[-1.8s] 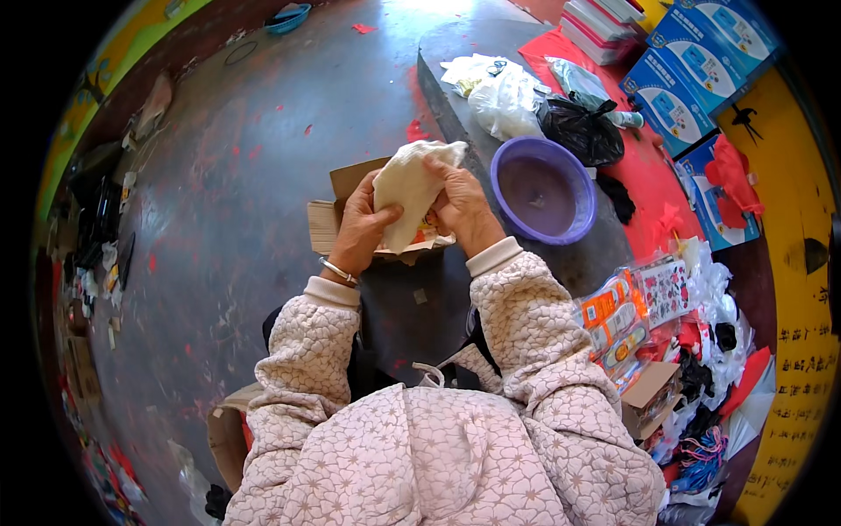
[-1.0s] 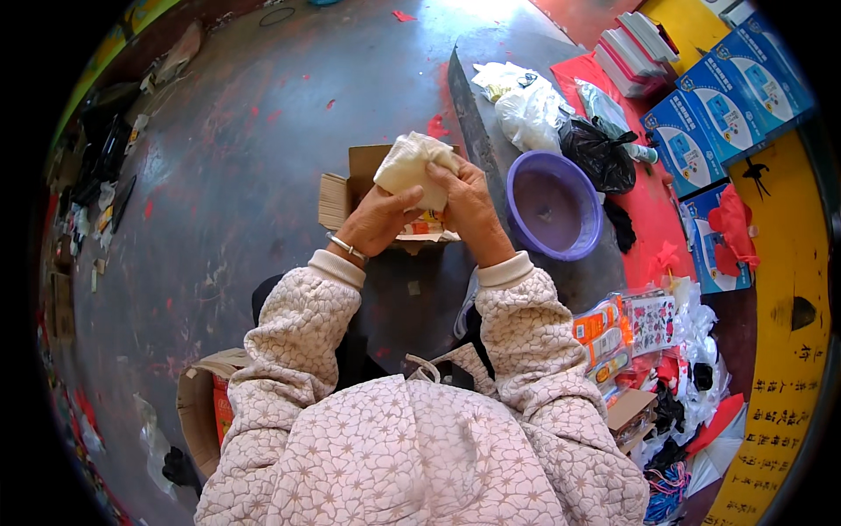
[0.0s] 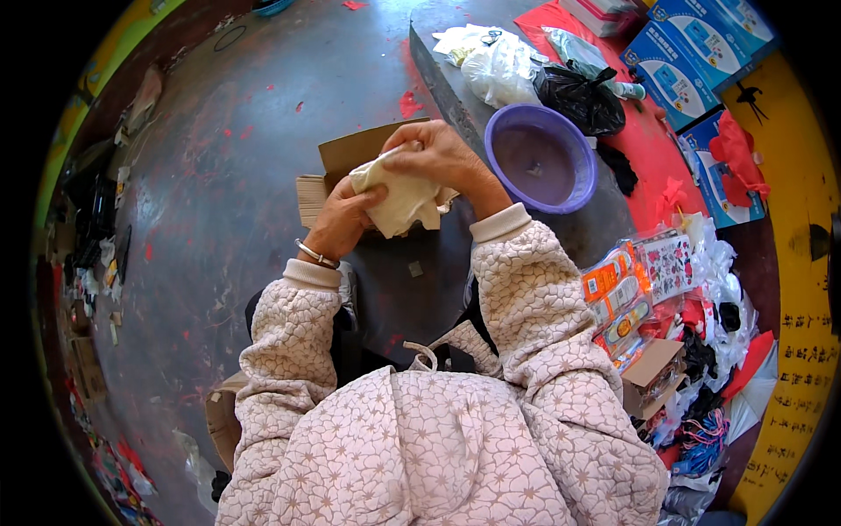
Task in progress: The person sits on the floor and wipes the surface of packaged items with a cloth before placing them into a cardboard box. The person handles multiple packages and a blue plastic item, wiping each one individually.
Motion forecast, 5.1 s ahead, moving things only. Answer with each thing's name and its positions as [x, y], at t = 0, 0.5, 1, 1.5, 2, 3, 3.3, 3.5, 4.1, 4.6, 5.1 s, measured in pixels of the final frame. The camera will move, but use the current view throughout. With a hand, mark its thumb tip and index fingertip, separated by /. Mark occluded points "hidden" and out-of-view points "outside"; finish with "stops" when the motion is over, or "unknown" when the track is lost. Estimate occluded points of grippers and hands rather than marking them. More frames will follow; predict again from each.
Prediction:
cream wiping cloth: [397, 192] [384, 178] [443, 108] [668, 305] [604, 285] [556, 301] [558, 318] [580, 323] [614, 344] [467, 225] [415, 139]
orange and yellow cartoon insole packet: [603, 277] [603, 277] [603, 277] [603, 277] [603, 277] [603, 277] [612, 277] [629, 295] [672, 266] [356, 82] [286, 140]
left hand: [383, 185]/[393, 167] [368, 187]/[375, 158] [350, 172]/[357, 159] [389, 182]/[396, 173] [400, 192]/[408, 185] [410, 235]/[414, 224] [403, 234]/[408, 227] [415, 236]/[421, 229] [411, 225]/[419, 220] [316, 143]/[376, 102] [297, 142]/[316, 118]
right hand: [390, 169]/[387, 151] [421, 118]/[410, 136] [469, 96]/[464, 94] [674, 303]/[675, 297] [592, 285]/[592, 280] [556, 298]/[588, 292] [575, 294]/[589, 293] [610, 309]/[603, 312] [651, 321]/[643, 308] [444, 144]/[427, 137] [441, 73]/[420, 84]

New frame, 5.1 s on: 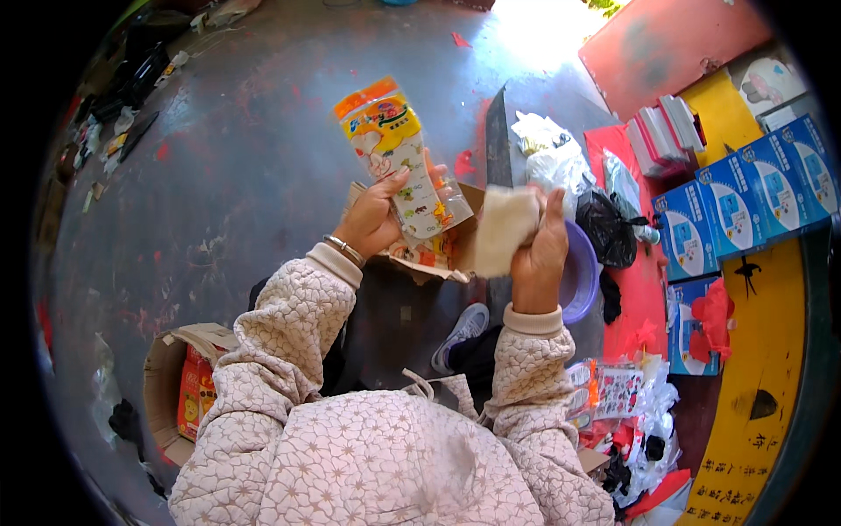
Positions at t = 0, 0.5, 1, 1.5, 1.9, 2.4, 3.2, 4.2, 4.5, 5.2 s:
cream wiping cloth: [505, 229] [533, 221] [446, 202] [537, 212] [450, 208] [459, 263] [502, 259] [506, 264] [502, 260] [496, 263]
orange and yellow cartoon insole packet: [401, 160] [452, 204] [451, 256] [451, 249] [433, 220] [410, 199] [452, 251] [470, 239] [468, 242] [456, 243]
left hand: [408, 168]/[429, 155] [449, 214]/[466, 210] [438, 276]/[448, 241] [445, 241]/[457, 244] [401, 190]/[442, 195] [386, 176]/[421, 179] [430, 217]/[459, 244] [434, 240]/[449, 243] [441, 256]/[453, 252] [447, 256]/[454, 248]
right hand: [554, 192]/[532, 188] [545, 192]/[549, 188] [446, 207]/[448, 186] [561, 183]/[554, 182] [412, 221]/[416, 202] [457, 259]/[454, 254] [503, 211]/[495, 212] [517, 217]/[501, 211] [508, 212]/[497, 207] [497, 216]/[482, 216]

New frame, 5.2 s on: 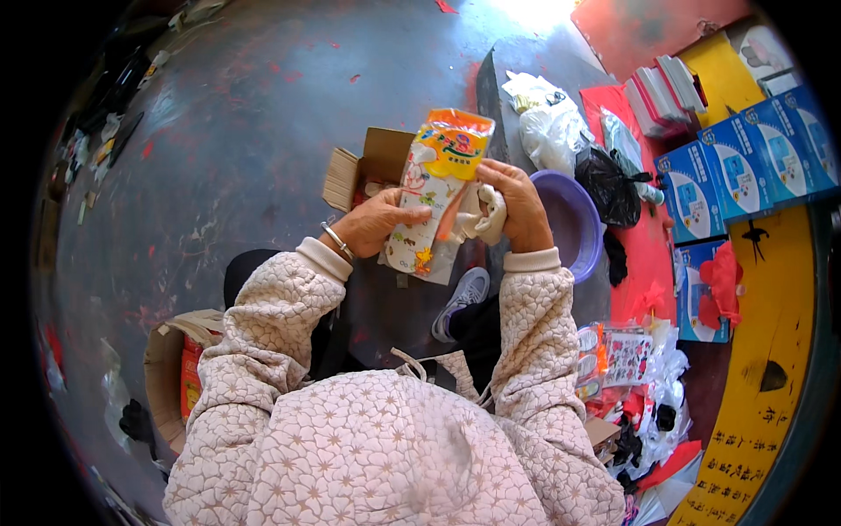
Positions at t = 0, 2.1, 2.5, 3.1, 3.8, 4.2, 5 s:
cream wiping cloth: [484, 216] [482, 177] [516, 200] [515, 225] [422, 262] [491, 204] [453, 221]
orange and yellow cartoon insole packet: [436, 195] [432, 215] [422, 192] [441, 199] [386, 148] [414, 205] [412, 233]
left hand: [429, 211]/[438, 202] [430, 224]/[435, 195] [412, 204]/[420, 179] [393, 166]/[416, 173] [357, 137]/[372, 122] [407, 174]/[421, 167] [419, 203]/[431, 193]
right hand: [480, 164]/[465, 165] [484, 147]/[490, 142] [510, 167]/[508, 158] [510, 165]/[493, 168] [420, 203]/[410, 211] [477, 187]/[487, 161] [444, 182]/[448, 176]

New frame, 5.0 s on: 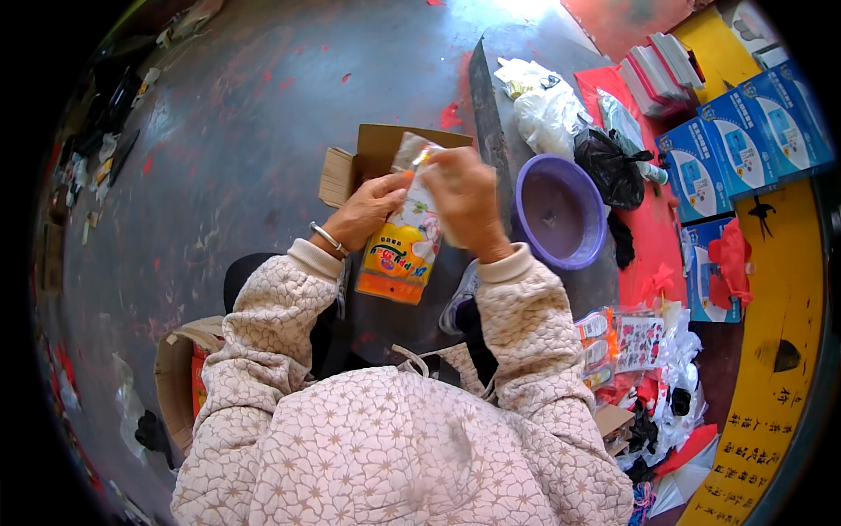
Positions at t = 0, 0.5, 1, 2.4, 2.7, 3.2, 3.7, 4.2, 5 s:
cream wiping cloth: [444, 210] [506, 188] [476, 178] [534, 172] [430, 188] [526, 193] [495, 197] [415, 238] [438, 186]
orange and yellow cartoon insole packet: [406, 226] [407, 235] [410, 246] [419, 210] [414, 236] [423, 227] [442, 129] [345, 138] [397, 164]
left hand: [410, 196]/[423, 185] [409, 205]/[419, 192] [414, 220]/[432, 188] [416, 225]/[424, 207] [416, 239]/[436, 192] [407, 243]/[426, 209] [358, 149]/[341, 128] [361, 147]/[373, 135] [408, 183]/[415, 172]
right hand: [431, 172]/[436, 165] [511, 142]/[514, 148] [482, 142]/[488, 142] [542, 134]/[535, 130] [441, 161]/[435, 149] [527, 151]/[515, 156] [499, 146]/[492, 139] [408, 198]/[405, 186] [419, 186]/[422, 173]

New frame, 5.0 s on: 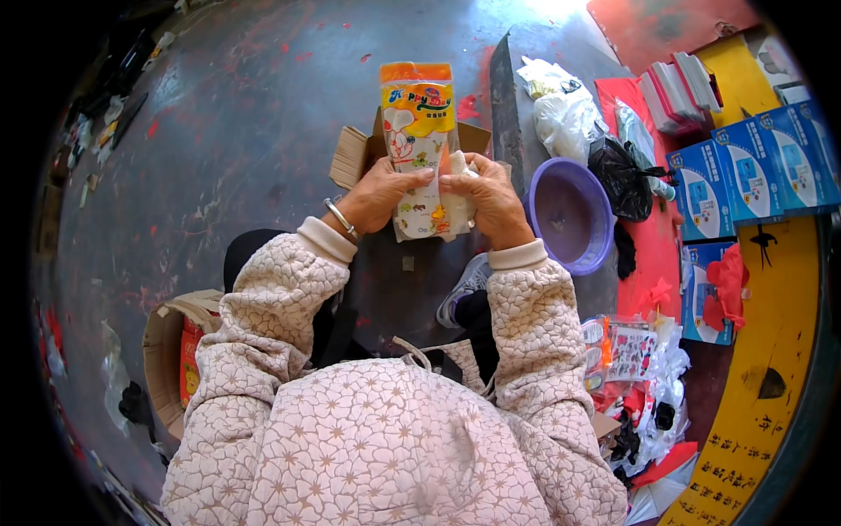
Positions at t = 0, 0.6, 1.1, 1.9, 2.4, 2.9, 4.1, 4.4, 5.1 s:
cream wiping cloth: [461, 178] [506, 176] [468, 208] [521, 164] [501, 181] [480, 142] [528, 190] [537, 178] [501, 153]
orange and yellow cartoon insole packet: [422, 150] [423, 155] [443, 156] [410, 153] [404, 139] [427, 187] [466, 153] [459, 158] [437, 166]
left hand: [433, 171]/[439, 160] [429, 177]/[437, 166] [430, 187]/[435, 177] [415, 166]/[427, 154] [411, 154]/[425, 136] [423, 218]/[440, 192] [394, 151]/[426, 145] [405, 157]/[430, 147] [401, 181]/[419, 161]
right hand: [443, 175]/[446, 162] [517, 142]/[508, 144] [468, 161]/[461, 160] [527, 149]/[532, 133] [515, 163]/[516, 151] [493, 141]/[493, 128] [545, 130]/[533, 121] [564, 133]/[551, 136] [517, 129]/[514, 123]

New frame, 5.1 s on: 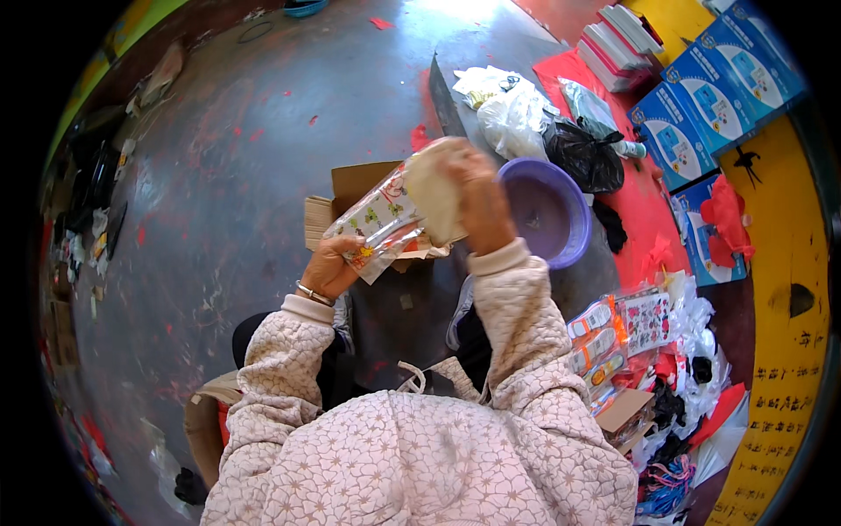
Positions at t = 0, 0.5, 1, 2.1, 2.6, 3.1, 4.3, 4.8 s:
cream wiping cloth: [435, 191] [343, 225] [521, 172] [452, 208] [479, 215] [471, 227] [481, 222] [481, 222]
orange and yellow cartoon insole packet: [389, 217] [415, 205] [397, 204] [396, 205] [397, 213] [393, 211] [384, 210] [385, 211]
left hand: [361, 241]/[374, 217] [377, 256]/[386, 223] [345, 247]/[361, 216] [332, 224]/[358, 217] [342, 224]/[374, 220] [324, 214]/[354, 207] [317, 213]/[345, 207] [315, 211]/[346, 201]
right hand: [442, 164]/[438, 159] [345, 220]/[346, 211] [526, 152]/[532, 148] [443, 182]/[436, 147] [453, 190]/[447, 174] [452, 178]/[444, 184] [461, 181]/[459, 187] [462, 188]/[461, 193]

